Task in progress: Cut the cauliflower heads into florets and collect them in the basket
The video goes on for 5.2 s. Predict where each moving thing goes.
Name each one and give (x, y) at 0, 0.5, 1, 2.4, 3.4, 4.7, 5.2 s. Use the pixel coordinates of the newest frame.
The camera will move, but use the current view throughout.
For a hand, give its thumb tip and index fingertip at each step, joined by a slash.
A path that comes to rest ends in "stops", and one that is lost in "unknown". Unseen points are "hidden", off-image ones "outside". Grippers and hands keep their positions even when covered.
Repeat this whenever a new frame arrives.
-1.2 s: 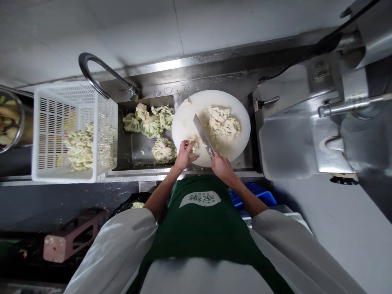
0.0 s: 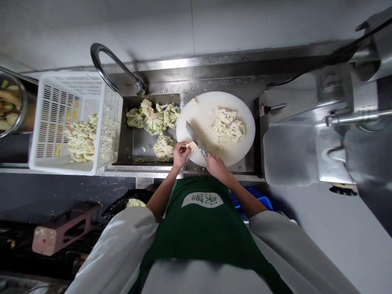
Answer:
steel cleaver: (197, 140) (188, 137) (184, 137) (210, 139) (214, 135) (197, 130) (205, 127)
cauliflower chunk with green stem: hidden hidden hidden hidden (197, 129) (197, 147) (198, 148)
left hand: (190, 147)/(188, 145) (187, 150)/(186, 151) (189, 153)/(188, 155) (120, 118)/(116, 115) (198, 133)/(193, 128) (201, 147)/(201, 145) (198, 152)/(197, 150)
right hand: (208, 160)/(207, 159) (199, 156)/(199, 155) (194, 156)/(194, 152) (219, 160)/(220, 159) (222, 155)/(222, 155) (209, 150)/(210, 150) (212, 149)/(213, 150)

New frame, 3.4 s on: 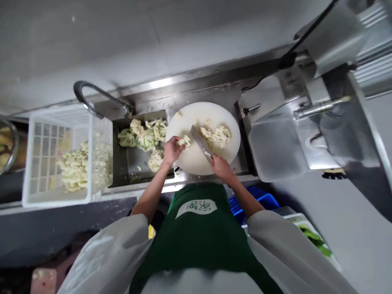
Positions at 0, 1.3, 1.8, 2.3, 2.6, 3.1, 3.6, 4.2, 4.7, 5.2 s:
steel cleaver: (202, 144) (185, 142) (192, 138) (186, 141) (194, 140) (185, 142) (179, 139) (175, 148) (185, 147) (179, 151)
cauliflower chunk with green stem: (184, 141) (187, 158) (189, 158) (188, 159) (186, 155) (185, 155) (184, 157) (183, 159) (181, 161) (183, 164)
left hand: (186, 145)/(181, 141) (191, 158)/(191, 156) (188, 163)/(188, 161) (191, 163)/(190, 161) (185, 162)/(185, 156) (184, 161)/(185, 159) (183, 163)/(185, 162) (183, 164)/(185, 164) (183, 163)/(182, 159) (184, 163)/(185, 161)
right hand: (212, 162)/(213, 162) (198, 160)/(200, 159) (201, 158)/(203, 158) (195, 160)/(197, 161) (201, 156)/(203, 157) (195, 162)/(198, 160) (191, 155)/(192, 155) (190, 161)/(192, 160) (197, 160)/(199, 159) (195, 171)/(195, 167)

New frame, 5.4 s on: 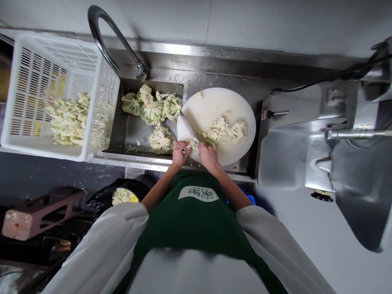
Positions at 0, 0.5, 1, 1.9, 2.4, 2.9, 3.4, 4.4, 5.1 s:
steel cleaver: (190, 129) (184, 132) (241, 122) (217, 123) (199, 107) (182, 110) (216, 105) (256, 142) (252, 140)
left hand: (190, 147)/(190, 147) (189, 148)/(188, 148) (208, 146)/(211, 142) (188, 127)/(186, 125) (189, 132)/(186, 129) (187, 132)/(185, 129) (189, 132)/(192, 126) (200, 124)/(198, 123) (200, 134)/(203, 128)
right hand: (201, 149)/(201, 148) (194, 149)/(194, 149) (236, 147)/(235, 147) (219, 146)/(219, 149) (205, 133)/(205, 134) (191, 129)/(192, 130) (218, 128)/(218, 131) (246, 162)/(242, 163) (243, 162)/(239, 161)

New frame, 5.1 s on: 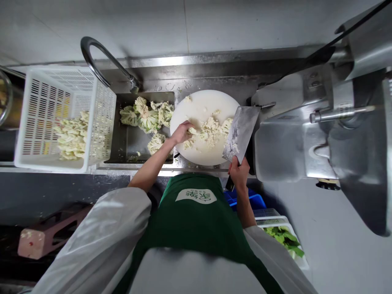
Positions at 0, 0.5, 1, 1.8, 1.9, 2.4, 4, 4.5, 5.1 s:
steel cleaver: (241, 135) (188, 154) (190, 148) (206, 143) (205, 146) (201, 146) (210, 152) (207, 135) (208, 142)
handful of cut cauliflower florets: (190, 136) (61, 141) hidden hidden hidden hidden hidden hidden hidden
small cauliflower floret: hidden hidden hidden (191, 141) (192, 142) (193, 144) (149, 130) hidden hidden
white cauliflower chunk: hidden hidden hidden (212, 125) (212, 125) (212, 125) (212, 125) (212, 125) (217, 116)
left hand: (192, 135)/(195, 129) (61, 128)/(60, 137) (140, 117)/(136, 115) (186, 143)/(190, 140) (187, 144)/(191, 142) (189, 146)/(192, 144) (153, 127)/(150, 128) unknown
right hand: (234, 156)/(232, 157) (205, 167)/(207, 168) (205, 165)/(205, 164) (216, 164)/(217, 165) (216, 167)/(216, 168) (215, 166)/(213, 164) (221, 169)/(221, 171) (211, 152)/(213, 154) (214, 158)/(215, 158)

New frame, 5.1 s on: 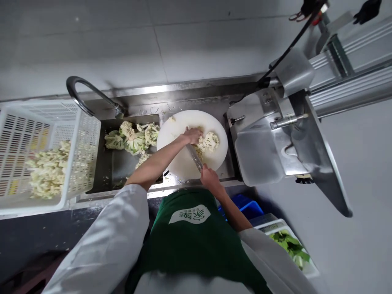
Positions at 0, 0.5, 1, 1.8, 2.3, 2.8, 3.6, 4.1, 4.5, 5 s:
steel cleaver: (195, 156) (197, 155) (196, 155) (196, 155) (196, 155) (196, 155) (189, 163) (186, 165) (184, 163) (201, 151)
white cauliflower chunk: (198, 131) (182, 130) (176, 147) (174, 152) (173, 153) (174, 155) (173, 156) (171, 157) (174, 162) (169, 160)
left hand: (199, 141)/(201, 136) (181, 128)/(182, 124) (178, 152)/(175, 148) (174, 157)/(174, 153) (174, 159)/(174, 153) (175, 160)/(174, 152) (175, 158)/(171, 156) (175, 159)/(170, 157) (176, 165)/(173, 162) (173, 160)/(175, 156)
right hand: (202, 170)/(203, 170) (205, 169)/(206, 170) (204, 170)/(206, 171) (204, 170)/(207, 171) (204, 170)/(207, 170) (205, 170)/(207, 170) (203, 180)/(206, 181) (201, 181)/(203, 182) (198, 177)/(199, 177) (209, 170)/(211, 171)

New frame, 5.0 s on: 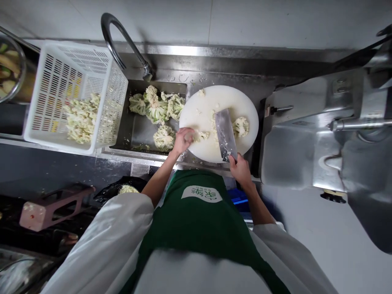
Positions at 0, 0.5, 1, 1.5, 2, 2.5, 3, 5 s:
steel cleaver: (226, 136) (225, 148) (220, 148) (215, 148) (215, 144) (217, 144) (214, 145) (229, 146)
white cauliflower chunk: (190, 136) (203, 132) (203, 130) (201, 128) (201, 129) (202, 128) (201, 127) hidden
left hand: (193, 137)/(197, 134) (205, 135)/(206, 130) (207, 131)/(201, 129) (203, 131)/(201, 130) (203, 130)/(201, 129) (203, 130)/(201, 130) (203, 130)/(201, 130) (65, 97)/(61, 102)
right hand: (230, 157)/(230, 158) (230, 168)/(230, 170) (228, 170)/(229, 171) (226, 168)/(226, 169) (225, 162)/(225, 164) (225, 165)/(226, 167) (223, 165)/(224, 167) (232, 168)/(235, 168)

